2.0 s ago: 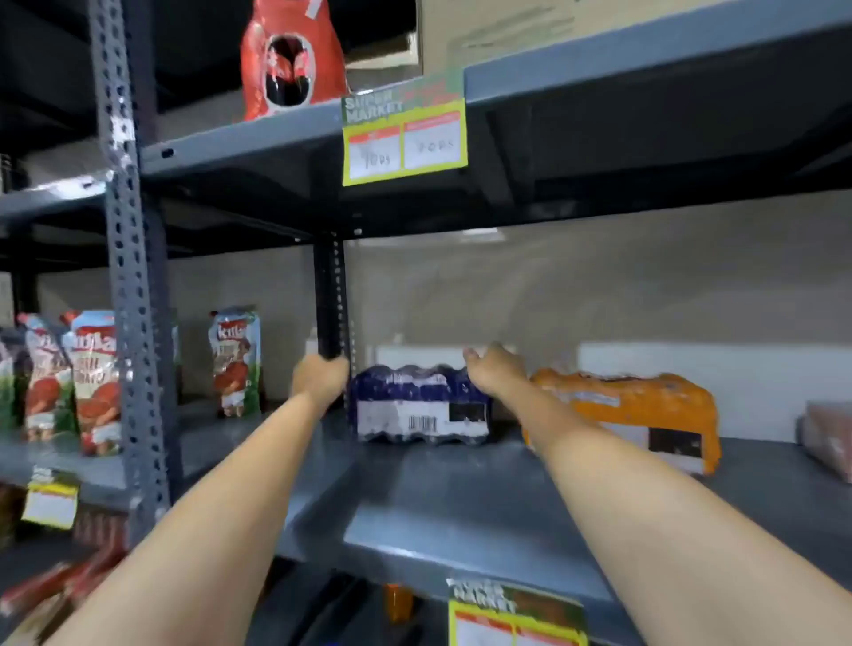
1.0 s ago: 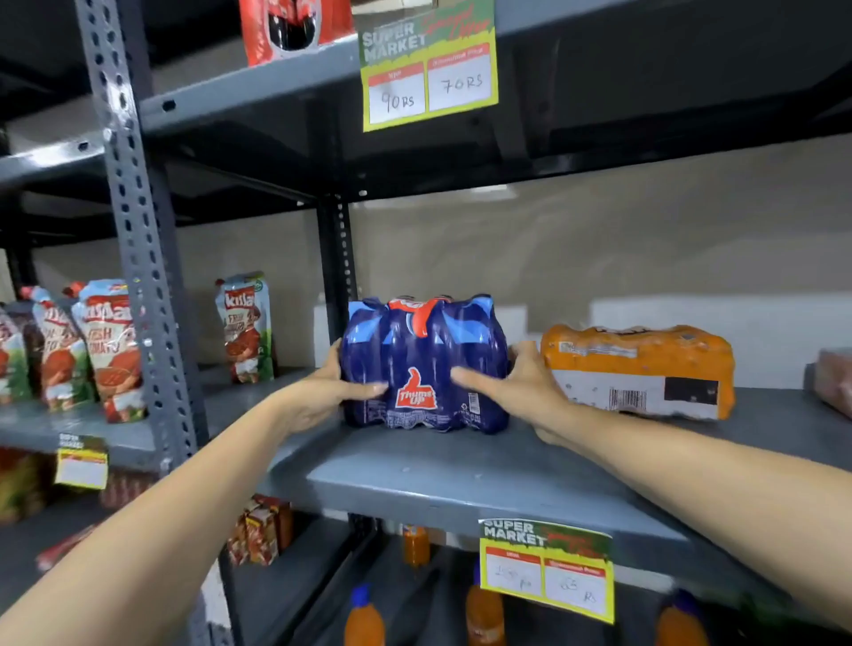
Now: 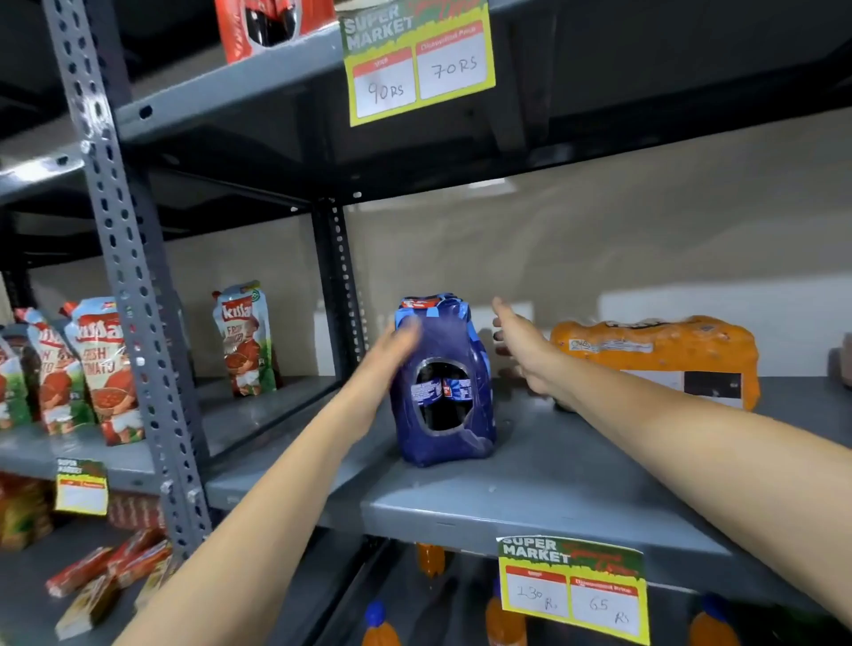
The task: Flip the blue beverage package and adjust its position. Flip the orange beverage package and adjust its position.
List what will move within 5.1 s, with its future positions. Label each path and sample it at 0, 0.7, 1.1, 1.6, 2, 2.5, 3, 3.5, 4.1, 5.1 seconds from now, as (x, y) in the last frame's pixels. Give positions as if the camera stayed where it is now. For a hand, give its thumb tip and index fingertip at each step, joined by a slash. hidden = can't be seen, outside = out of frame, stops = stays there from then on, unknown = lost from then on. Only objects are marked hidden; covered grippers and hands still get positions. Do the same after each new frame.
blue Thums Up bottle pack: (442, 381) (424, 362) (429, 361) (425, 374) (417, 396) (406, 396) stops
orange Fanta bottle pack: (658, 362) (658, 362) (658, 362) (658, 362) (658, 362) (658, 362) (658, 362) (664, 355) (698, 348) (699, 377)
left hand: (425, 318)/(434, 326) (358, 345)/(372, 359) (348, 312)/(384, 334) (363, 333)/(380, 348) (336, 362)/(358, 371) (311, 335)/(286, 322) (639, 270)/(595, 259) (612, 322)/(607, 341) (656, 348)/(590, 319) (687, 322)/(720, 357)
right hand: (494, 295)/(490, 320) (458, 323)/(483, 341) (446, 342)/(486, 322) (446, 361)/(476, 334) (444, 382)/(473, 342) (521, 286)/(549, 276) (740, 297)/(743, 335) (714, 322)/(712, 333) (770, 288)/(758, 312) (746, 285)/(706, 310)

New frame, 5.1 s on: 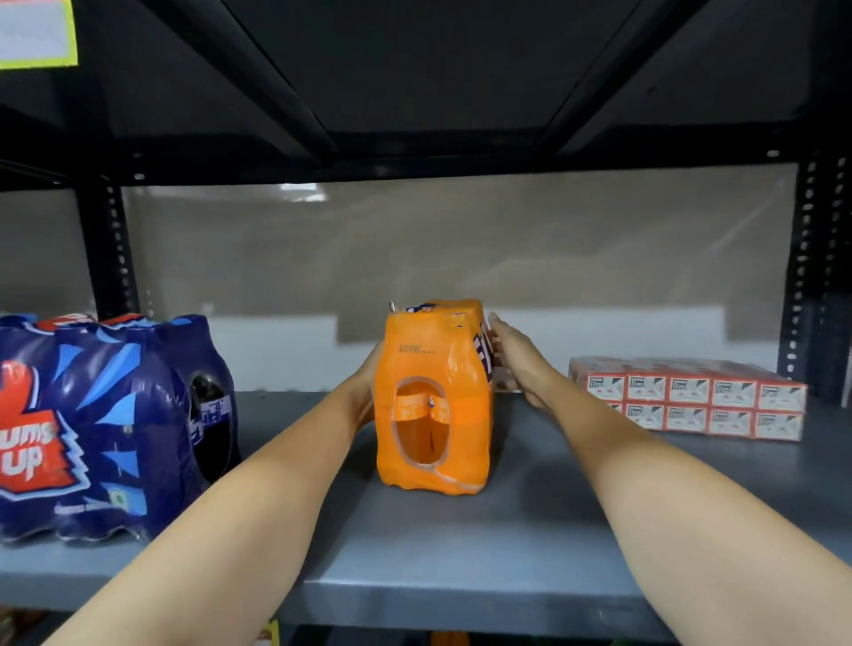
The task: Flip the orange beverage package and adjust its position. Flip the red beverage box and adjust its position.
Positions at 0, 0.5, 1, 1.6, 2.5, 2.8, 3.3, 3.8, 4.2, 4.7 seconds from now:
orange Fanta bottle pack: (434, 397) (439, 392) (452, 374) (448, 379) (393, 432) (386, 432) stops
red Maaza carton pack: (688, 400) (688, 400) (688, 400) (688, 400) (688, 400) (688, 400) (687, 399) (672, 387) (696, 405) (722, 421)
left hand: (429, 345)/(426, 381) (431, 333)/(389, 271) (386, 312)/(400, 349) (365, 284)/(398, 321) (262, 304)/(299, 327) (440, 320)/(427, 223) (609, 331)/(563, 334) (601, 378)/(583, 374) (622, 428)/(591, 386) (624, 370)/(606, 381)
right hand: (488, 313)/(468, 333) (500, 311)/(478, 340) (528, 305)/(509, 333) (480, 312)/(490, 322) (445, 331)/(473, 340) (617, 277)/(634, 286) (783, 360)/(780, 372) (748, 360)/(746, 372) (796, 416)/(797, 369) outside

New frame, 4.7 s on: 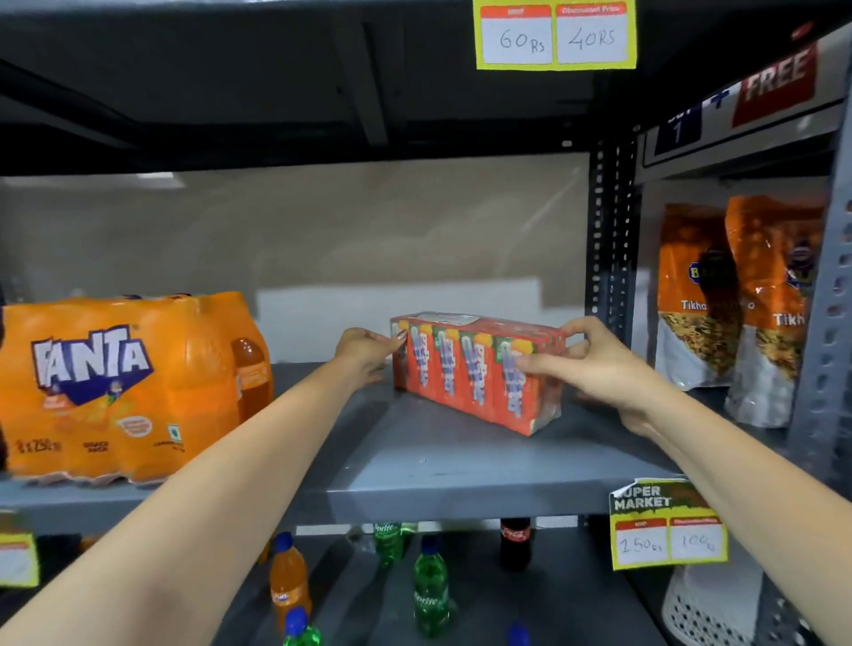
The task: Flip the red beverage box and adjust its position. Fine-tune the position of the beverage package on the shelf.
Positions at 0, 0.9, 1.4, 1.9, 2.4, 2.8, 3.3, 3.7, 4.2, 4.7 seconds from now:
orange Fanta bottle pack: (133, 388) (133, 388) (133, 388) (133, 388) (133, 388) (133, 388) (133, 388) (133, 388) (168, 386) (142, 392)
red Maaza carton pack: (477, 372) (455, 382) (464, 364) (462, 365) (465, 387) (469, 395) (490, 390) stops
left hand: (407, 334)/(388, 344) (466, 340)/(461, 355) (405, 323)/(385, 330) (412, 315)/(407, 332) (387, 330)/(389, 346) (381, 333)/(385, 351) (217, 317)/(220, 277) (49, 346)/(45, 322) (85, 342)/(95, 315) outside
right hand: (514, 362)/(547, 338) (476, 311)/(481, 327) (507, 312)/(536, 332) (500, 349)/(517, 317) (517, 378)/(518, 334) (521, 388)/(523, 344) (533, 283)/(557, 272) (114, 377)/(261, 320) (177, 375)/(282, 320) (4, 347)/(34, 294)

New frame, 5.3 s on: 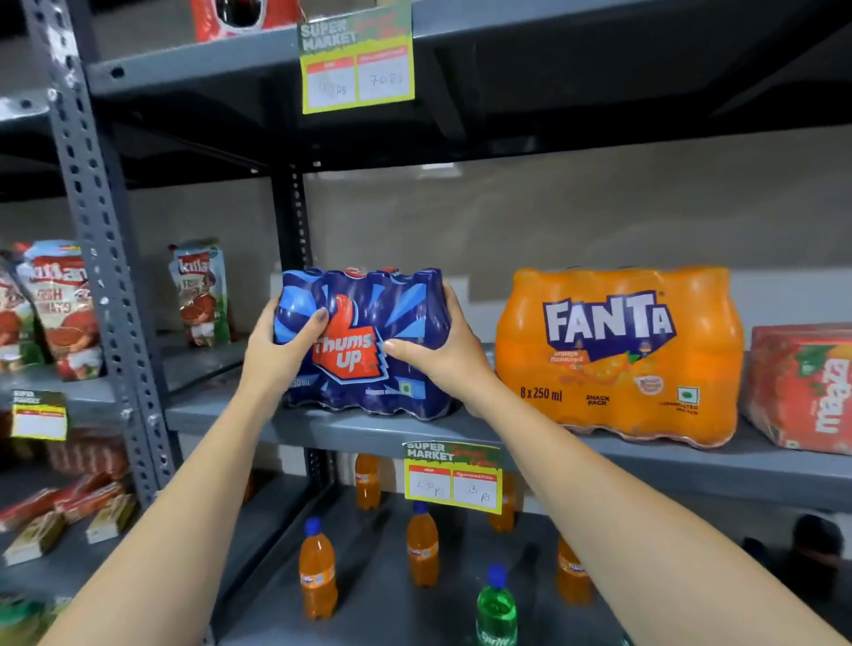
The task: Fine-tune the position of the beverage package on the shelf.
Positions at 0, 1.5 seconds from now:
blue Thums Up bottle pack: (363, 344) (387, 349)
left hand: (329, 311)/(298, 289) (618, 358)/(603, 293)
right hand: (381, 345)/(420, 285) (660, 369)/(678, 294)

